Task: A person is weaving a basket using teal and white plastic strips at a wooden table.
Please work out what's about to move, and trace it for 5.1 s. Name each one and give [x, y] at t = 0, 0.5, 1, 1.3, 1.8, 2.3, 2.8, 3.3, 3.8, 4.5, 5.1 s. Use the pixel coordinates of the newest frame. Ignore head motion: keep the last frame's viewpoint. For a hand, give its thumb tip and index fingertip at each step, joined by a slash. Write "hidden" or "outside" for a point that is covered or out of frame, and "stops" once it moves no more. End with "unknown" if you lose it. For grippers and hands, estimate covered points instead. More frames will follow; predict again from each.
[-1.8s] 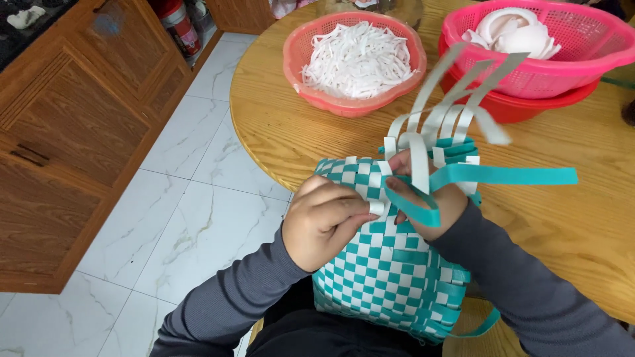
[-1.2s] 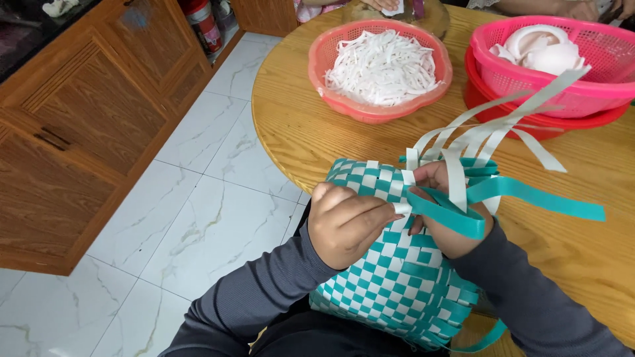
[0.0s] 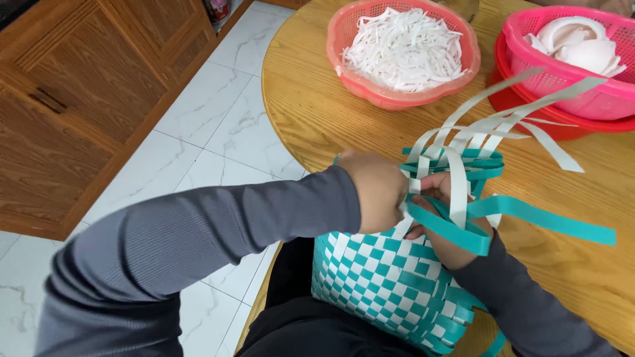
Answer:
left hand: [396, 210]/[383, 213] [388, 205]/[380, 206] [378, 217]/[382, 211] [410, 222]/[415, 229] [416, 227]/[422, 238] [395, 229]/[387, 238] [412, 225]/[403, 233] [420, 222]/[419, 219] [398, 239]/[403, 226] [395, 238]/[405, 236] [376, 279]/[393, 277]
right hand: [410, 197]/[413, 186] [412, 193]/[413, 182] [410, 197]/[414, 184] [425, 186]/[425, 176] [422, 188]/[425, 177] [425, 191]/[424, 182] [433, 182]/[431, 174] [424, 189]/[423, 179] [424, 190]/[424, 178] [423, 195]/[422, 184] [423, 208]/[429, 196]

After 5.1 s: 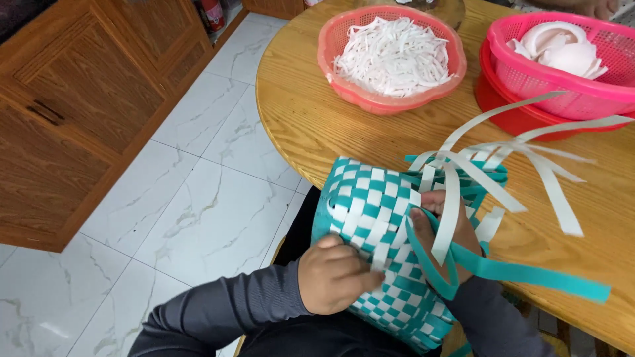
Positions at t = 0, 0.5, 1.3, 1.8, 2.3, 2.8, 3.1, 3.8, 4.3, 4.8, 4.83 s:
teal and white woven basket: [393, 252] [393, 250] [393, 248] [391, 245] [382, 240] [381, 238] stops
left hand: [368, 280]/[384, 278] [373, 263]/[362, 260] [374, 237]/[379, 243] [374, 233]/[383, 235] [373, 213]/[377, 218] [381, 224]/[384, 224] [376, 221]/[381, 220] [366, 233]/[375, 216] [363, 211]/[369, 210] [386, 212]/[379, 222] [385, 213]/[378, 222]
right hand: [413, 210]/[419, 198] [411, 195]/[413, 186] [412, 195]/[418, 184] [408, 191]/[412, 187] [395, 189]/[401, 181] [396, 184]/[406, 175] [396, 180]/[414, 165] [385, 180]/[398, 167] [391, 184]/[398, 176] [401, 170]/[405, 166] [399, 169]/[404, 164]

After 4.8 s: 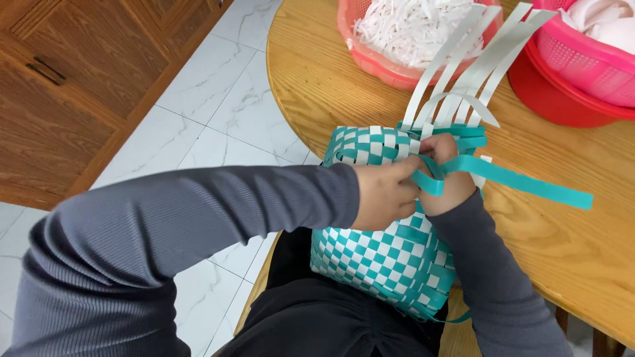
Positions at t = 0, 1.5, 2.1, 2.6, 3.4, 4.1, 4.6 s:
teal and white woven basket: [390, 220] [380, 217] [381, 220] [389, 216] [382, 237] stops
left hand: [401, 193]/[393, 202] [385, 198]/[388, 196] [397, 198]/[375, 218] [384, 227]/[388, 211] [374, 300]/[372, 295] [355, 206]/[368, 193] [349, 203]/[360, 192]
right hand: [420, 146]/[425, 141] [410, 155]/[412, 146] [404, 160]/[407, 150] [419, 159]/[427, 145] [419, 199]/[425, 193] [428, 201]/[434, 197] [416, 198]/[423, 191]

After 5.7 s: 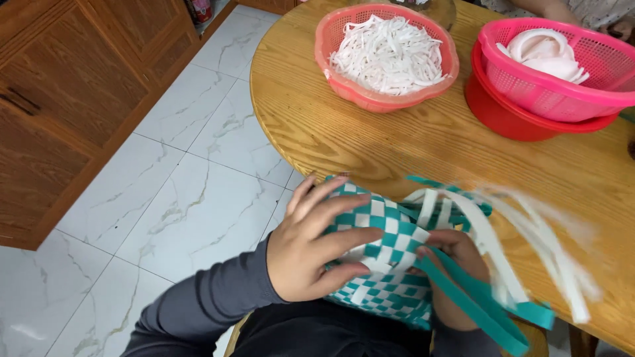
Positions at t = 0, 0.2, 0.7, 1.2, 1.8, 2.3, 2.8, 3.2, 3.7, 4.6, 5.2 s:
teal and white woven basket: [382, 260] [399, 262] [492, 226] [487, 176] [495, 184] [496, 184] [481, 184] [471, 179] [463, 178] [401, 250] [396, 251]
left hand: [367, 271]/[378, 238] [392, 315]/[402, 263] [421, 273]/[421, 222] [389, 225]/[366, 174] [390, 211]/[393, 202] [393, 214]/[397, 190] [384, 225]/[384, 211] [384, 207]/[380, 208] [375, 202]/[355, 205] [408, 202]/[414, 187] [402, 201]/[404, 194]
right hand: [418, 248]/[427, 238] [446, 262]/[451, 246] [494, 188]/[495, 170] [435, 197]/[436, 193] [436, 208]/[443, 185] [407, 191]/[422, 204] [386, 201]/[391, 189] [439, 168]/[443, 134] [418, 145]/[433, 123] [468, 250]/[500, 224] [450, 265]/[479, 240]

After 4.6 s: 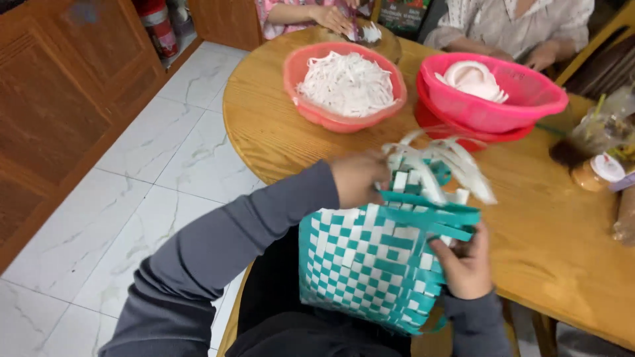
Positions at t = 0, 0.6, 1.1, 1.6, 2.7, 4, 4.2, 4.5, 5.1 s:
left hand: [381, 204]/[385, 190] [376, 202]/[377, 197] stops
right hand: [435, 241]/[458, 216] [422, 257]/[443, 232] [441, 258]/[451, 230] [434, 273]/[462, 238] [387, 272]/[412, 235] [439, 250]/[450, 243] [445, 245]/[456, 246] [443, 260]/[462, 249] [479, 238]/[476, 251]

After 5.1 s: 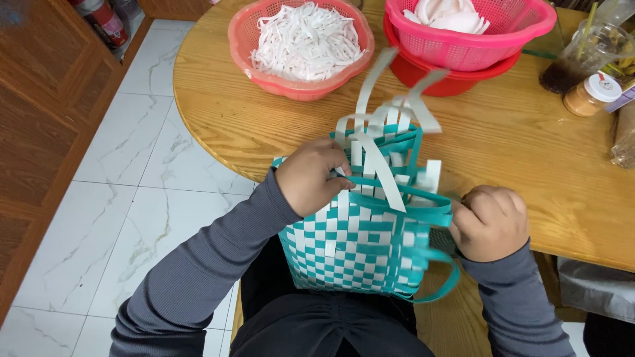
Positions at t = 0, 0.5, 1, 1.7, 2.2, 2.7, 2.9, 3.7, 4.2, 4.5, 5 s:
right hand: [464, 198]/[462, 213] [451, 221]/[428, 203] [415, 236]/[420, 197] [427, 209]/[424, 208] [424, 222]/[415, 218] [430, 216]/[420, 202] [435, 270]/[436, 265] [353, 246]/[376, 202] [368, 256]/[408, 200] [368, 249]/[400, 202] [379, 250]/[408, 198]

